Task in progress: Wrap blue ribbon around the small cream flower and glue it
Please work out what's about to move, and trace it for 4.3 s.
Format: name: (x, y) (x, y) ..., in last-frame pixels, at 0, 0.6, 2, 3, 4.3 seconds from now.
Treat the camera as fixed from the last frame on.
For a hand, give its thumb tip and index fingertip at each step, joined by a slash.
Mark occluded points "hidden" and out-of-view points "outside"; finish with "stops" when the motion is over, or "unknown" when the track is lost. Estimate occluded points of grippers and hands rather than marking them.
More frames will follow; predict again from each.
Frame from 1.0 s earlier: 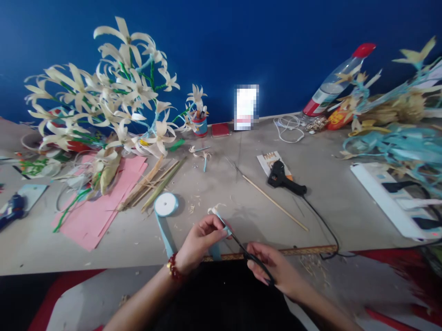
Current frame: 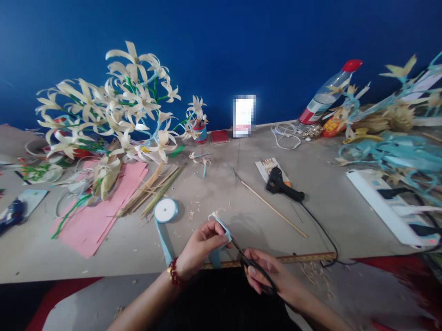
light blue ribbon: (215, 257) (223, 247) (222, 248) (221, 250) (218, 255)
left hand: (229, 237)/(223, 238) (223, 226)/(222, 227) (223, 230)/(225, 232) (225, 238)/(227, 229) (225, 240)/(228, 225)
right hand: (245, 266)/(250, 268) (244, 264)/(246, 269) (245, 273)/(245, 274) (244, 270)/(244, 270) (236, 270)/(250, 272)

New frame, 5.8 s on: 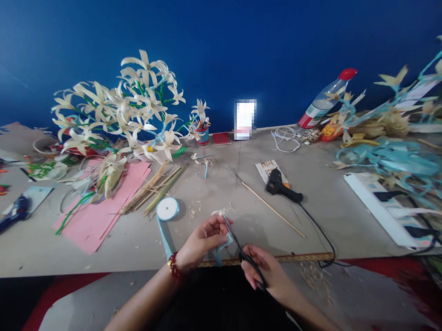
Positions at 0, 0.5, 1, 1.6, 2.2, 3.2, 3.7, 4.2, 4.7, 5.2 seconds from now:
black-handled scissors: (243, 253) (262, 232) (247, 223) (242, 223) (247, 230) stops
small cream flower: (220, 215) (201, 202) (201, 202) (201, 202) (201, 182) (203, 186) stops
light blue ribbon: (218, 253) (209, 250) (177, 246) (166, 251) (157, 226) stops
left hand: (230, 237)/(231, 223) (218, 228)/(219, 219) (177, 200)/(181, 199) (194, 197)/(198, 199) (206, 189)/(207, 193) (211, 194)/(210, 194) stops
right hand: (240, 258)/(246, 262) (251, 237)/(261, 234) (250, 229)/(257, 228) (241, 221)/(246, 223) (213, 190)/(213, 199) (213, 197)/(217, 203) (212, 198)/(215, 203) (213, 197)/(216, 203) (214, 197)/(217, 203) (212, 200)/(217, 204)

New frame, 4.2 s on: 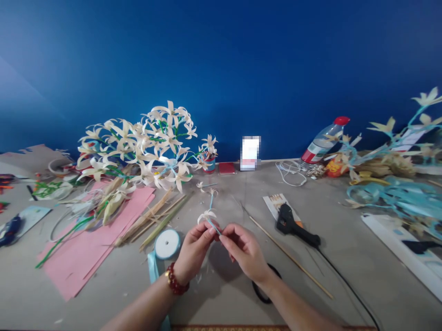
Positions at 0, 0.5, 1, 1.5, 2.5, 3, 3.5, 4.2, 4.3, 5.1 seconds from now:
small cream flower: (209, 220) (209, 220) (209, 220) (206, 217) (207, 221) (207, 217) (196, 217) (199, 221) stops
black hot glue gun: (291, 224) (291, 224) (291, 224) (291, 224) (302, 213) (303, 222) (278, 234) (246, 250) stops
left hand: (214, 229)/(217, 231) (215, 232)/(216, 231) (216, 233)/(216, 232) (211, 227)/(211, 226) (212, 228)/(212, 228) (212, 227)/(211, 227) (206, 222)/(204, 223) (209, 226)/(207, 226) stops
right hand: (221, 235)/(223, 241) (221, 234)/(224, 242) (219, 238)/(224, 242) (223, 237)/(226, 233) (308, 223)/(302, 213) (296, 229)/(289, 227) unknown

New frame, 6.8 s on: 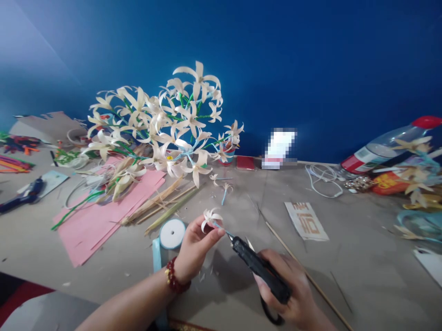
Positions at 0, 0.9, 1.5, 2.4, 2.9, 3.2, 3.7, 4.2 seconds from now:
black hot glue gun: (262, 268) (263, 269) (262, 268) (286, 240) (325, 242) stops
long wooden stick: (307, 274) (307, 274) (307, 274) (307, 274) (307, 274) (298, 260) (275, 255) (270, 249)
left hand: (223, 229)/(219, 230) (223, 230)/(219, 232) (222, 228)/(217, 230) (215, 223)/(212, 224) (221, 230)/(217, 230) (223, 233)/(219, 234) (219, 227)/(213, 228) (218, 224)/(212, 227)
right hand: (261, 271)/(258, 267) (261, 272)/(259, 268) (262, 273)/(260, 270) (292, 252)/(291, 236) (334, 255)/(334, 243) (306, 265)/(308, 272) (281, 263)/(269, 254) (274, 255)/(259, 244)

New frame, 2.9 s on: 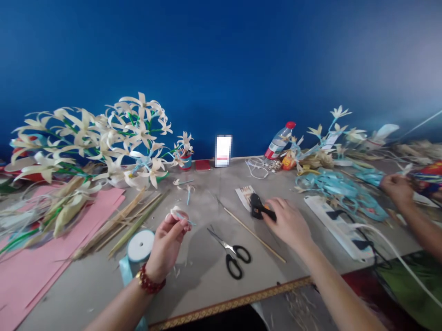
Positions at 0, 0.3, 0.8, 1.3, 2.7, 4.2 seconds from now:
long wooden stick: (253, 234) (247, 227) (226, 226) (223, 223) (228, 216) (228, 219)
right hand: (264, 214)/(263, 206) (251, 227)/(253, 233) (230, 228)/(222, 225) (226, 226)/(216, 222) (229, 217)/(223, 216) (225, 218)/(225, 220)

